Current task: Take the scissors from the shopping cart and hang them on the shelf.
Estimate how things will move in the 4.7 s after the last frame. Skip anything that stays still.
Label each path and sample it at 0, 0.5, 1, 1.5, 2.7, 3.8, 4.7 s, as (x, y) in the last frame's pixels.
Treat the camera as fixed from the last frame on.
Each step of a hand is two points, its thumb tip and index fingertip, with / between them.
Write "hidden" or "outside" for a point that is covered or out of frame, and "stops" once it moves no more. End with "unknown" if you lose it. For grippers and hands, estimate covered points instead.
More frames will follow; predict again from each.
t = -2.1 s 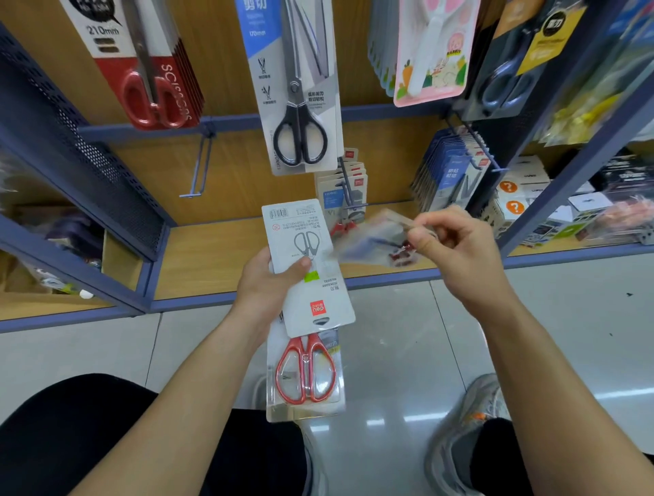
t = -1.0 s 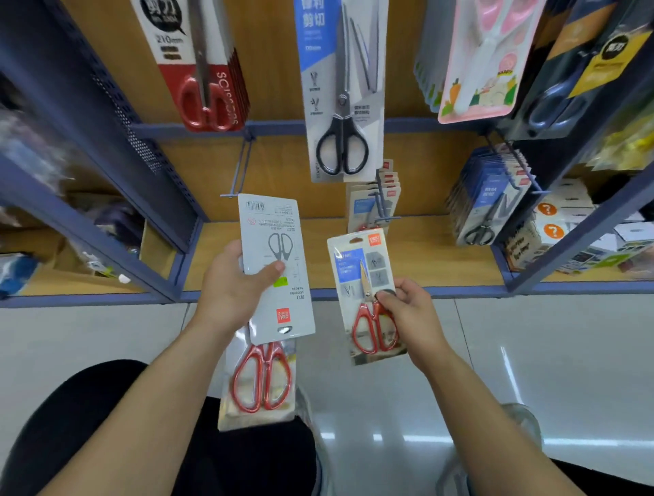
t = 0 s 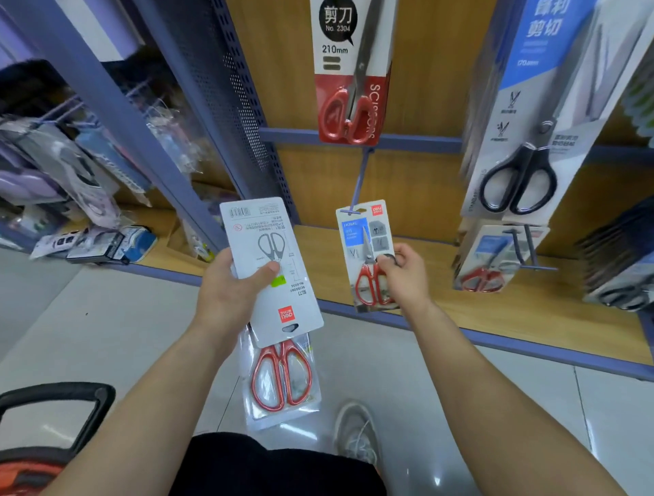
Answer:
small red scissors pack: (369, 256) (358, 241) (361, 188) stops
small red scissors pack with green sticker: (272, 270) (278, 267) (298, 267) (364, 259) (339, 286) (407, 291) (359, 253)
small red scissors pack: (280, 372) (287, 371) (302, 370) (297, 318) (334, 371) (319, 311) (313, 312)
left hand: (276, 263)/(267, 248) (282, 258)/(271, 241) (307, 262)/(293, 242) (281, 265)/(277, 243) (346, 277)/(336, 259) (299, 265)/(300, 255) (294, 259)/(294, 258)
right hand: (383, 263)/(380, 254) (370, 242)/(370, 241) (328, 289)/(329, 280) (396, 278)/(390, 262) (377, 249)/(376, 248) (414, 277)/(411, 273) (369, 249)/(368, 253)

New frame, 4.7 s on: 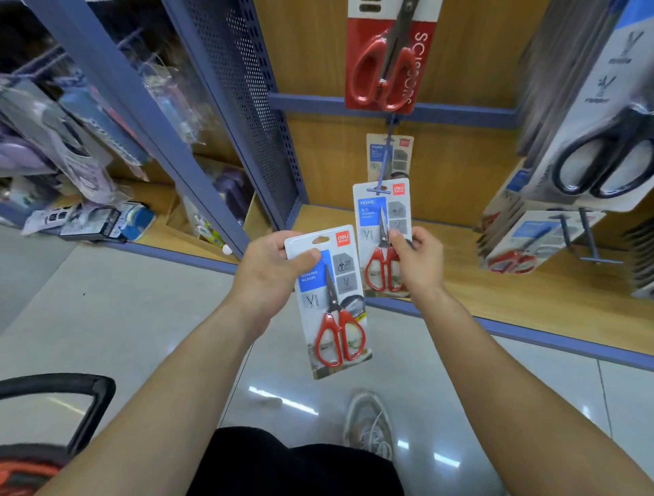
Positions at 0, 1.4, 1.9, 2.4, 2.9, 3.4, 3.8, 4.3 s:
small red scissors pack with green sticker: (384, 238) (388, 153) (388, 153) hidden hidden hidden hidden hidden
small red scissors pack: (329, 301) (379, 235) (386, 181) (386, 181) (386, 181) hidden hidden hidden
left hand: (315, 245)/(316, 243) (339, 258)/(335, 241) (337, 250)/(332, 233) (91, 327)/(85, 297) outside outside outside outside
right hand: (394, 234)/(393, 238) (396, 228)/(398, 225) (391, 224)/(408, 222) (201, 301)/(224, 262) outside outside outside outside

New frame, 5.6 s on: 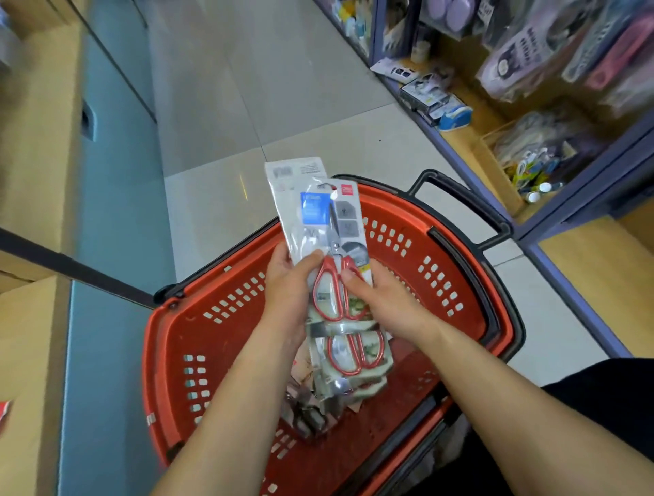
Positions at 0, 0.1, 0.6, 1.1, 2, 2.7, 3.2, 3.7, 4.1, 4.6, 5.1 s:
small red scissors pack with green sticker: (295, 189) (308, 179) (307, 201) (276, 192) (340, 257) (362, 242) (333, 200) (574, 187) outside outside outside
large red scissors pack: (335, 256) (345, 253) (365, 260) (376, 257) (414, 222) (418, 229) (434, 217) outside hidden outside outside
large red scissors pack: (354, 348) (366, 347) (390, 356) (402, 357) (402, 323) (411, 327) (421, 322) (606, 360) outside outside outside
large red scissors pack: (353, 389) (367, 388) (381, 404) (334, 305) (376, 357) (425, 369) (424, 368) (618, 428) outside outside outside
left hand: (323, 256)/(316, 237) (331, 250)/(326, 231) (301, 226)/(318, 237) (260, 205)/(271, 214) (304, 242)/(315, 247) (311, 247)/(331, 224) (300, 200)/(304, 209) (506, 145)/(523, 161) outside outside outside
right hand: (336, 267)/(334, 258) (347, 270)/(344, 257) (372, 277)/(361, 260) (387, 276)/(375, 265) (412, 235)/(409, 227) (414, 237)/(408, 229) (434, 225)/(427, 222) outside unknown

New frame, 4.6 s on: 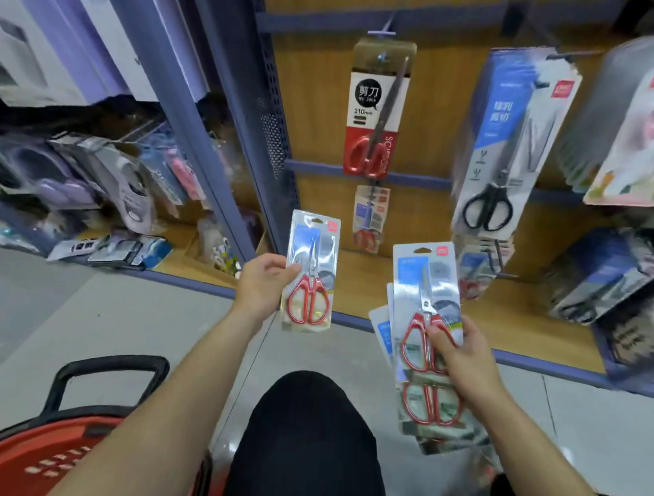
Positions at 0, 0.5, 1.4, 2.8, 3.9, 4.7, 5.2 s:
small red scissors pack with green sticker: (311, 270) (356, 266) (372, 221) stops
large red scissors pack: (427, 312) (414, 300) (426, 294) (517, 356) (503, 255) (503, 255) hidden
large red scissors pack: (432, 403) (414, 365) (417, 363) (446, 333) (440, 318) (497, 318) (488, 269)
large red scissors pack: (386, 335) (383, 327) (386, 317) (424, 409) (422, 396) (414, 334) (413, 332)
left hand: (297, 265)/(294, 269) (343, 262)/(339, 263) (394, 313)/(393, 322) (444, 351)/(424, 320) (444, 338)/(420, 307) (421, 321)/(412, 303) (418, 322)/(409, 307)
right hand: (428, 325)/(431, 319) (420, 317)/(420, 308) (429, 312)/(427, 306) (502, 372)/(509, 360) (441, 330)/(441, 321) (501, 335)/(512, 326) (489, 314)/(498, 311)

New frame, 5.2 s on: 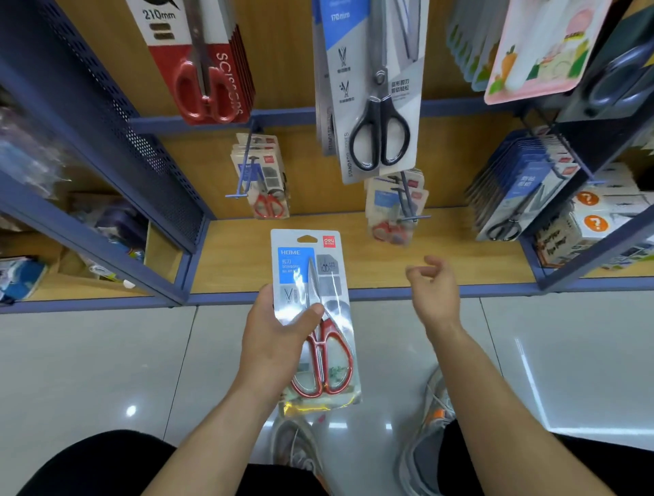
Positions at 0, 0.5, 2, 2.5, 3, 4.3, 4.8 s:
large red scissors pack: (315, 319) (350, 308) (396, 230) (396, 230) hidden hidden hidden
left hand: (318, 306)/(305, 289) (324, 309)/(308, 280) (325, 311)/(319, 294) (251, 306)/(238, 279) outside outside outside
right hand: (409, 264)/(420, 257) (366, 335)/(369, 307) (405, 260)/(429, 250) (291, 320)/(307, 294) outside outside outside

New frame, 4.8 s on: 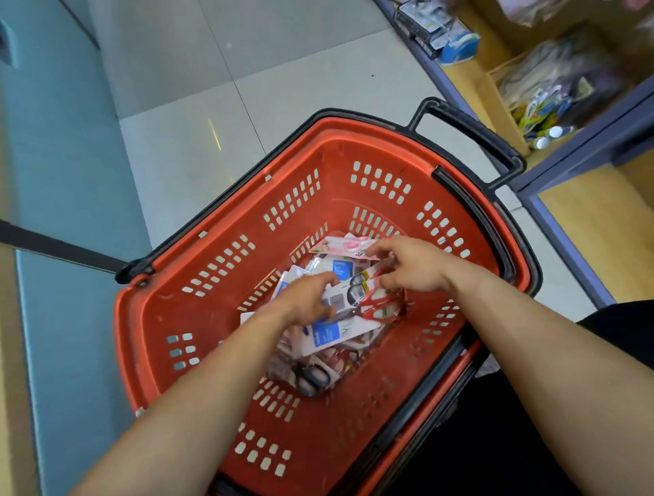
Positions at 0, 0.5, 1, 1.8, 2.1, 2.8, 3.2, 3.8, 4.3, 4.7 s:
large red scissors pack: (345, 312) (323, 296) (392, 195) (390, 209) (405, 209) (478, 198) (526, 174) outside hidden outside
large red scissors pack: hidden hidden (353, 110) (353, 135) (376, 116) (414, 155) (462, 168) (568, 155) outside outside
large red scissors pack: hidden hidden hidden hidden hidden (423, 73) (463, 68) outside hidden outside
bunch of small red scissors packs: (303, 306) (306, 301) (309, 297) (316, 281) (295, 244) (372, 196) (406, 98) outside outside outside
left hand: (335, 312)/(338, 289) (300, 283)/(303, 261) (302, 294)/(288, 277) (303, 291)/(297, 280) (291, 246)/(289, 230) (382, 205)/(394, 181) (484, 172)/(422, 132) (594, 115)/(575, 38) outside outside
right hand: (373, 287)/(365, 257) (362, 310)/(361, 288) (398, 232)/(406, 217) (390, 234)/(397, 224) (400, 230)/(407, 224) (465, 219)/(449, 216) (499, 204)/(509, 175) outside unknown

